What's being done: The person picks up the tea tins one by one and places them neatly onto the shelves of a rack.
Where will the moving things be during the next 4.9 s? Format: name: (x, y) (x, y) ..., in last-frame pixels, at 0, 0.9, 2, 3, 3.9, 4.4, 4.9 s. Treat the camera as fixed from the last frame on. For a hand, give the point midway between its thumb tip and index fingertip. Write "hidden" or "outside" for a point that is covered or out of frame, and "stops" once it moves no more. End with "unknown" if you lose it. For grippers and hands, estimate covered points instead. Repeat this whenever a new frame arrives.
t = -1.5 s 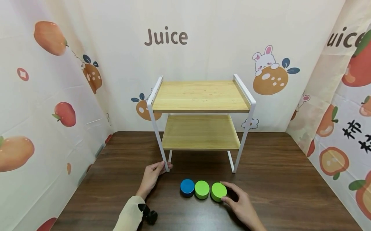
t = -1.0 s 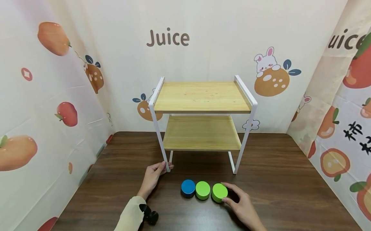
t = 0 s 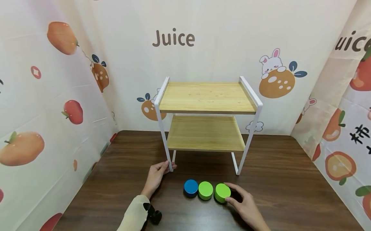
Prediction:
round green tea tin: (223, 192) (225, 187) (220, 173) (213, 164) (206, 154) (205, 145) (201, 141)
right hand: (225, 192) (227, 186) (222, 172) (216, 162) (208, 152) (208, 144) (203, 139)

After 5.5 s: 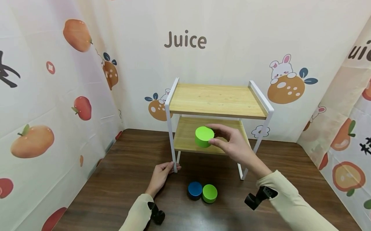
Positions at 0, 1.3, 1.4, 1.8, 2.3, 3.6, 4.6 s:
round green tea tin: (205, 137) (195, 126) (195, 126) (193, 122) (188, 112) (183, 100) (183, 99)
right hand: (207, 134) (198, 122) (198, 122) (195, 118) (190, 108) (184, 95) (185, 94)

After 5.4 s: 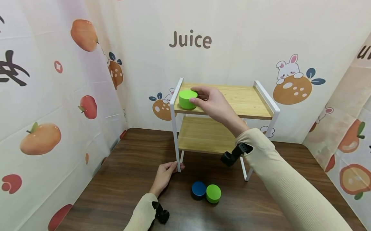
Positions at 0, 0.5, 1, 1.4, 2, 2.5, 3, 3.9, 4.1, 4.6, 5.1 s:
right hand: (190, 94) (193, 90) (199, 92) (204, 105) (209, 130) (213, 153) (216, 173) (217, 191) (216, 191) stops

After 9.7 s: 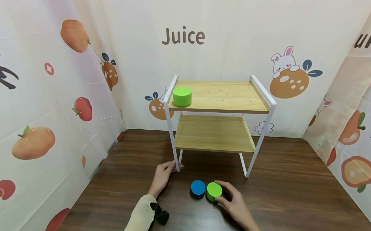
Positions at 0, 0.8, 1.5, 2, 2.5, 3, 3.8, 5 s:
round green tea tin: (214, 191) (215, 191) (215, 191) (215, 189) (215, 188) (214, 188) (215, 187) (216, 182)
right hand: (214, 191) (215, 191) (215, 190) (215, 189) (215, 188) (215, 187) (215, 186) (216, 181)

